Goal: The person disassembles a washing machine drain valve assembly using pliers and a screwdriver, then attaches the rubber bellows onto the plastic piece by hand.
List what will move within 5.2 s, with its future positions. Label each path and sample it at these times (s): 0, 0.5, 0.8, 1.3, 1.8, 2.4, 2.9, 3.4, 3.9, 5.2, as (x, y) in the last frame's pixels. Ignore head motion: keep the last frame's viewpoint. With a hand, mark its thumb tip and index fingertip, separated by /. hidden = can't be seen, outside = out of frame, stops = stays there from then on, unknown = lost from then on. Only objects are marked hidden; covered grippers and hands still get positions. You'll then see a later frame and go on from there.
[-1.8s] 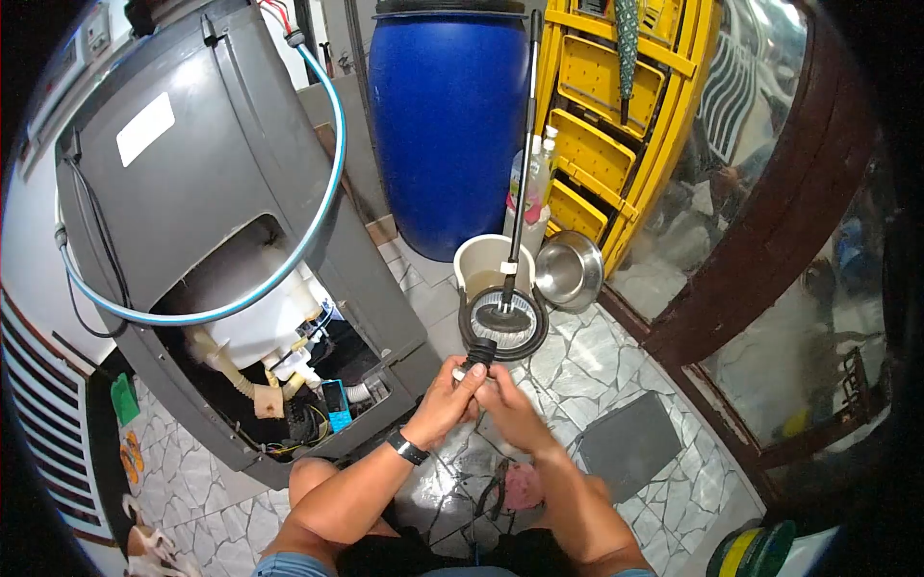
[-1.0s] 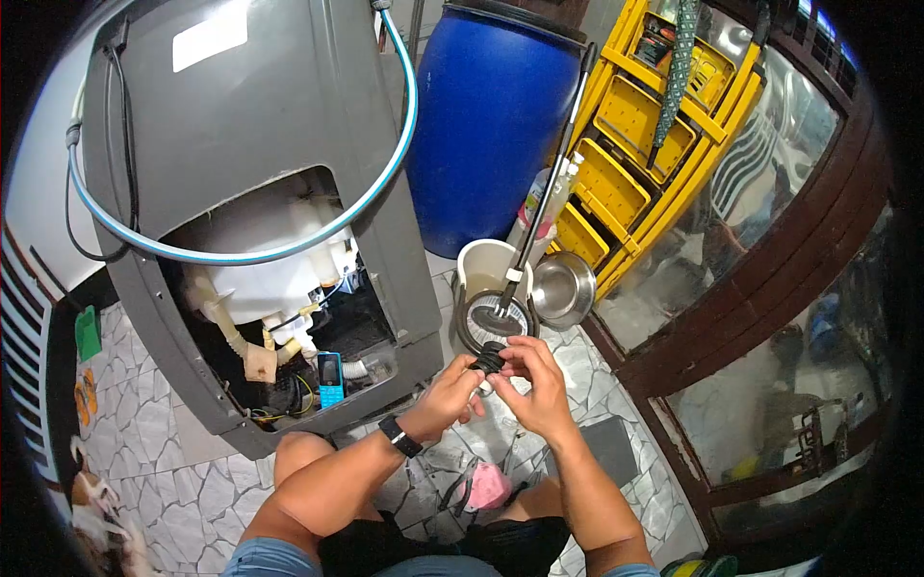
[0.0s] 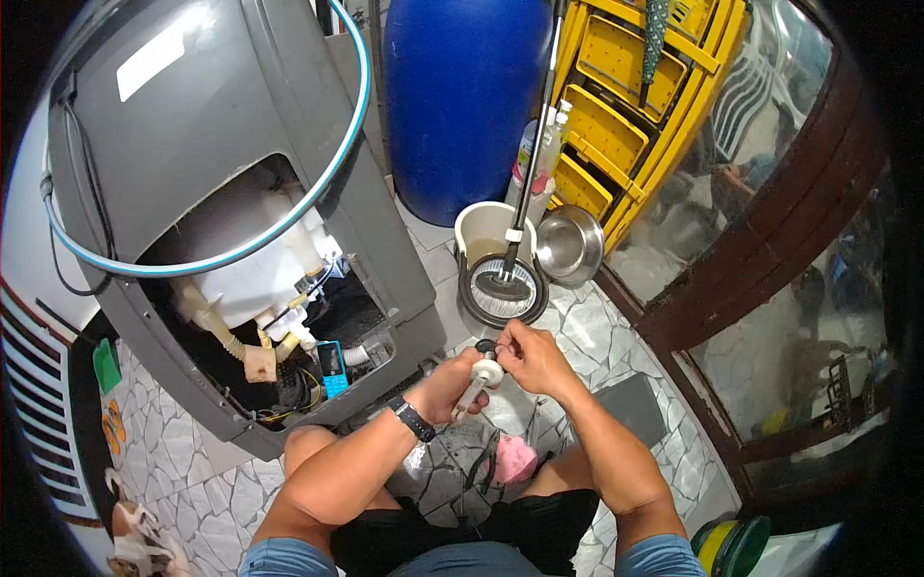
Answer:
white plastic drain valve with black rubber bellows: (487, 364) (486, 363) (484, 342) (494, 366) (487, 361) (487, 360) (491, 360) (492, 360) (493, 361) (504, 361)
left hand: (480, 353)/(497, 375) (480, 355)/(497, 369) (482, 349)/(482, 348) (484, 337)/(484, 358) (474, 325)/(467, 337) (468, 326)/(468, 337) (471, 323)/(473, 333) (483, 334)/(475, 330) (494, 345)/(475, 333) (499, 370)/(501, 332)
right hand: (501, 352)/(509, 344) (498, 354)/(502, 348) (485, 361)/(491, 336) (494, 368)/(499, 350) (489, 368)/(485, 356) (484, 384)/(494, 349) (482, 387)/(500, 348) (481, 383)/(504, 341) (482, 383)/(504, 345) (510, 360)/(493, 357)

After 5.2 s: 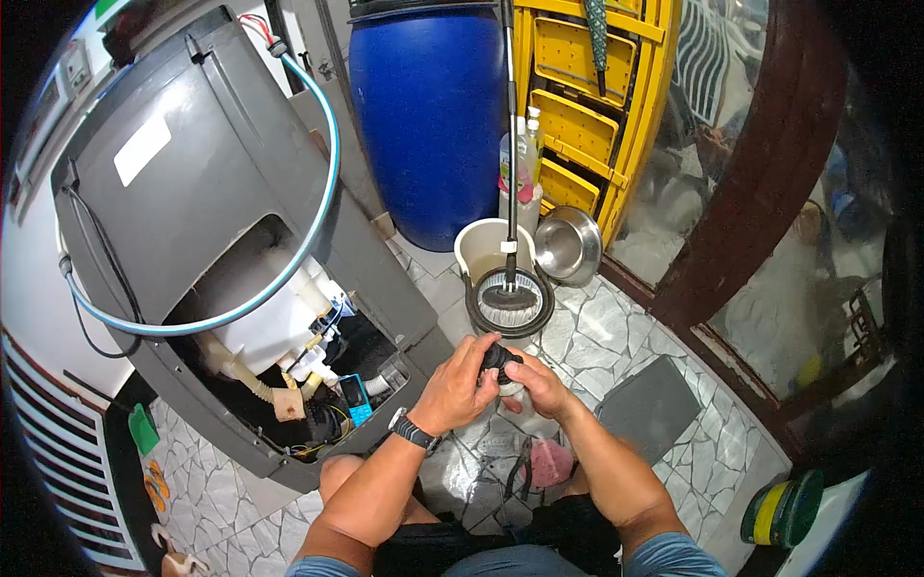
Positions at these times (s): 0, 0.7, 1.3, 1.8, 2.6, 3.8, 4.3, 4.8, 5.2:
white plastic drain valve with black rubber bellows: (501, 364) (495, 365) (490, 369) (488, 371) (495, 335) (470, 365) (471, 364) (473, 367) (470, 373)
left hand: (496, 372)/(493, 337) (476, 354)/(477, 347) (464, 345)/(464, 345) (477, 351)/(476, 351) (487, 360)/(474, 346) (473, 341)/(480, 348) (476, 335)/(480, 349) (475, 343)/(474, 353) (475, 345)/(482, 357)
right hand: (506, 362)/(492, 362) (484, 381)/(496, 363) (484, 394)/(498, 353) (479, 397)/(497, 359) (485, 368)/(496, 352) (479, 374)/(482, 361) (482, 385)/(478, 367) (477, 395)/(481, 376) (482, 395)/(485, 373)

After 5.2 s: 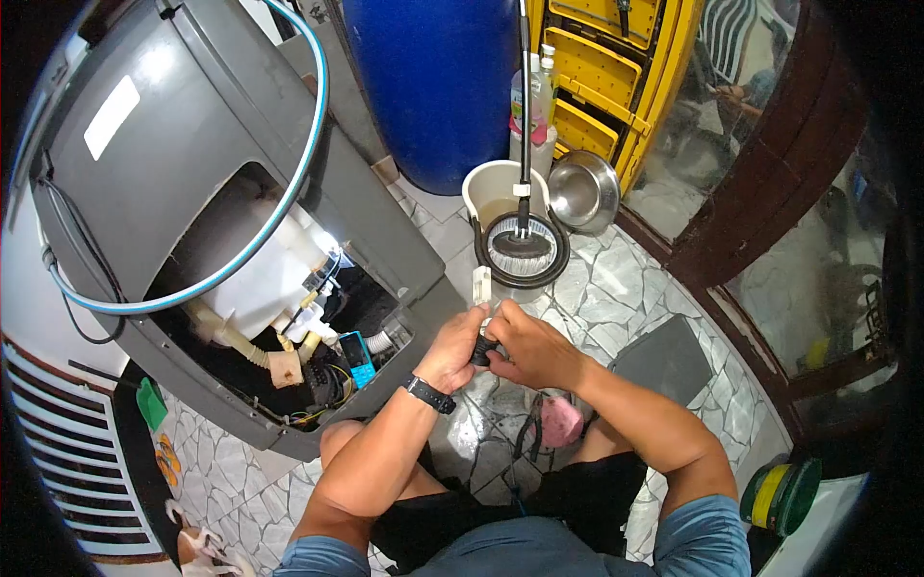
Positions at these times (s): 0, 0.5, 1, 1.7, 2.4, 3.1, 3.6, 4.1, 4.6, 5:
white plastic drain valve with black rubber bellows: (482, 333) (479, 322) (484, 327) (484, 331) (485, 320) (476, 336) (496, 321) (508, 341) (529, 354) (511, 334)
left hand: (489, 301)/(496, 315) (480, 289)/(474, 303) (490, 308)/(483, 312) (489, 297)/(491, 310) (469, 292)/(474, 296) (457, 302)/(472, 312) (450, 296)/(502, 310) (513, 356)/(505, 321) (538, 368)/(524, 336) (518, 343)/(502, 323)
right hand: (495, 359)/(499, 334) (479, 353)/(483, 330) (492, 352)/(496, 336) (498, 331)/(500, 312) (487, 335)/(510, 309) (500, 308)/(471, 285) (533, 303)/(512, 303) (527, 328)/(521, 321) (525, 329)/(505, 326) (511, 322)/(519, 324)

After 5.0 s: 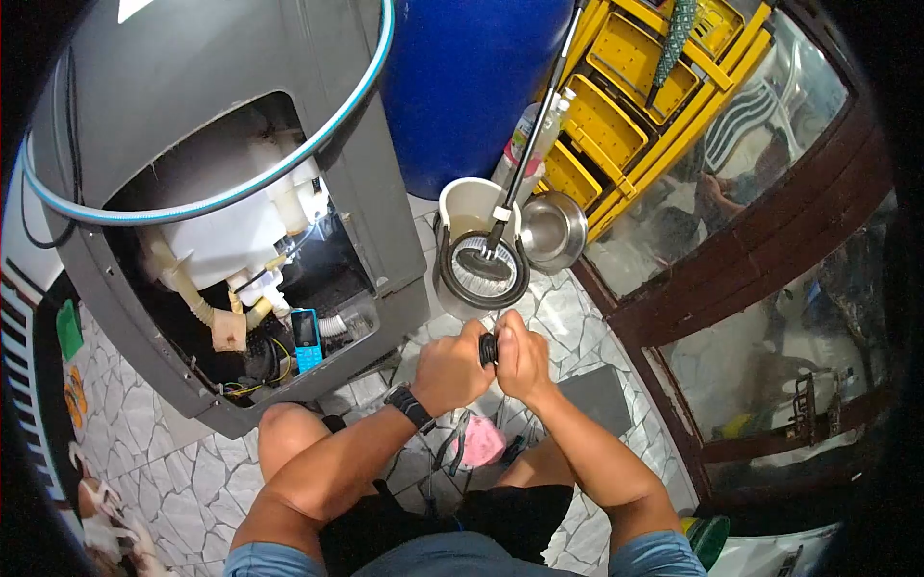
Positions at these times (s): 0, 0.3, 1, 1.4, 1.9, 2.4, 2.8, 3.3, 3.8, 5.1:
left hand: (492, 359)/(480, 336) (484, 363)/(474, 337) (484, 366)/(481, 336) (499, 371)/(497, 360) (486, 359)/(477, 327) (501, 374)/(498, 352) (482, 363)/(474, 333) (482, 367)/(472, 344) (491, 383)/(494, 350) (481, 367)/(478, 339)
right hand: (490, 338)/(494, 340) (504, 324)/(488, 338) (507, 332)/(496, 338) (492, 349)/(501, 335) (496, 313)/(486, 326) (509, 336)/(512, 342) (502, 334)/(498, 352) (493, 332)/(496, 347) (483, 365)/(503, 343) (484, 382)/(490, 354)

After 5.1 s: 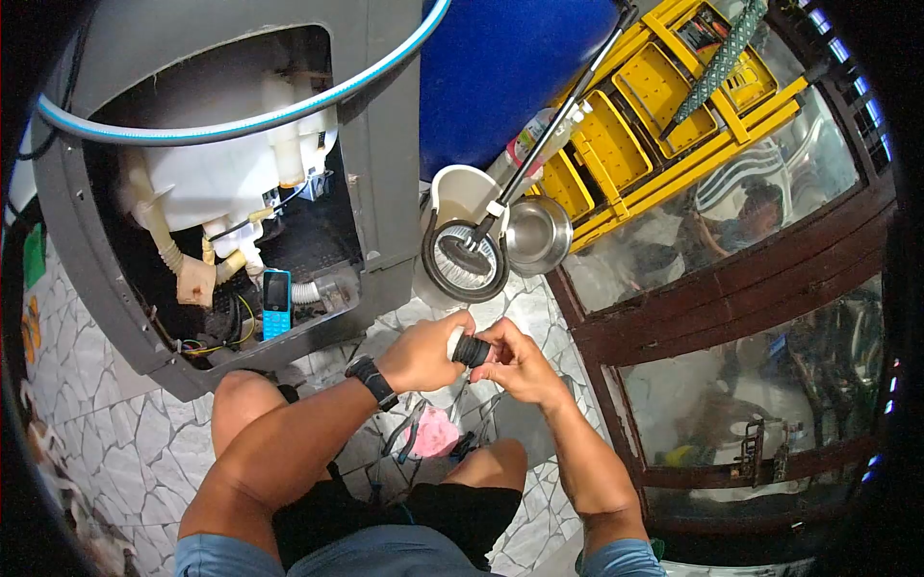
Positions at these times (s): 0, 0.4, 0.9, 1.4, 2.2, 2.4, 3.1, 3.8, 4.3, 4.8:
white plastic drain valve with black rubber bellows: (463, 348) (472, 381) (470, 373) (468, 357) (464, 348) (473, 352) (470, 350) (470, 344) (469, 354) (467, 345)
left hand: (464, 363)/(466, 333) (480, 406)/(496, 379) (471, 388)/(485, 361) (486, 388)/(490, 364) (459, 361)/(460, 330) (474, 366)/(477, 328) (458, 353)/(459, 334) (479, 361)/(467, 323) (474, 374)/(471, 339) (470, 361)/(463, 326)
right hand: (466, 379)/(476, 351) (458, 390)/(471, 357) (482, 349)/(460, 324) (484, 364)/(464, 309) (478, 326)/(463, 321) (507, 326)/(482, 292) (491, 325)/(482, 337) (517, 325)/(490, 332) (495, 356)/(483, 348) (474, 365)/(481, 335)

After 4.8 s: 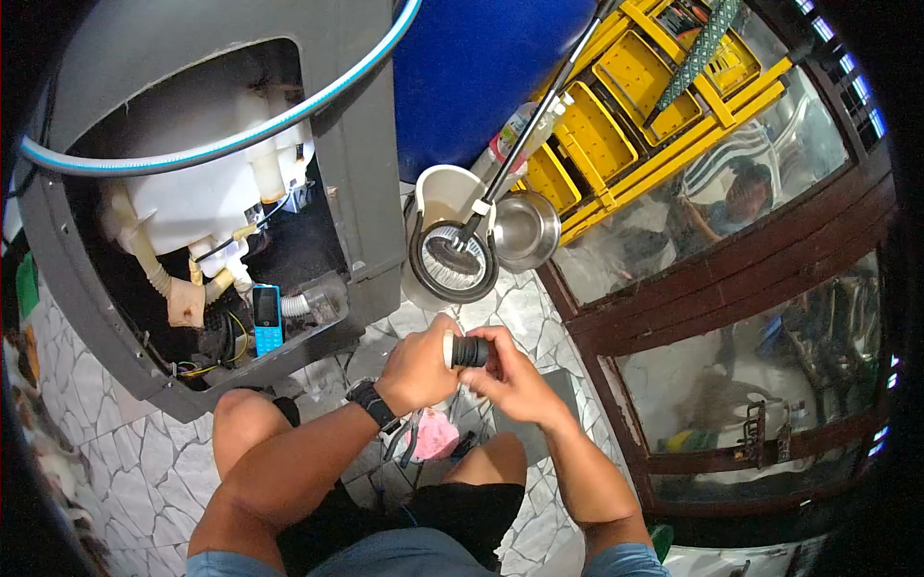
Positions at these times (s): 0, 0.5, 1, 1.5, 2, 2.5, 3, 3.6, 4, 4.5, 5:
white plastic drain valve with black rubber bellows: (458, 351) (455, 361) (462, 361) (454, 357) (462, 355) (467, 357) (470, 355) (474, 349) (468, 346) (448, 331) (446, 315)
dark-handled pliers: (404, 437) (404, 437) (404, 437) (404, 437) (404, 437) (404, 437) (404, 437) (404, 437) (404, 437) (404, 437) (425, 427)
left hand: (462, 366)/(453, 332) (464, 372)/(457, 350) (456, 374)/(456, 342) (459, 367)/(455, 338) (474, 370)/(466, 343) (467, 371)/(460, 337) (470, 371)/(464, 333) (472, 332)/(480, 338) (467, 328)/(465, 334) (453, 314)/(458, 297) (444, 294)/(449, 274)
right hand: (465, 370)/(471, 340) (461, 351)/(474, 349) (478, 337)/(474, 367) (471, 344)/(478, 342) (470, 355)/(482, 342) (476, 368)/(480, 347) (484, 364)/(484, 341) (478, 362)/(491, 327) (478, 364)/(489, 351) (467, 375)/(468, 374) (429, 417)/(437, 414)

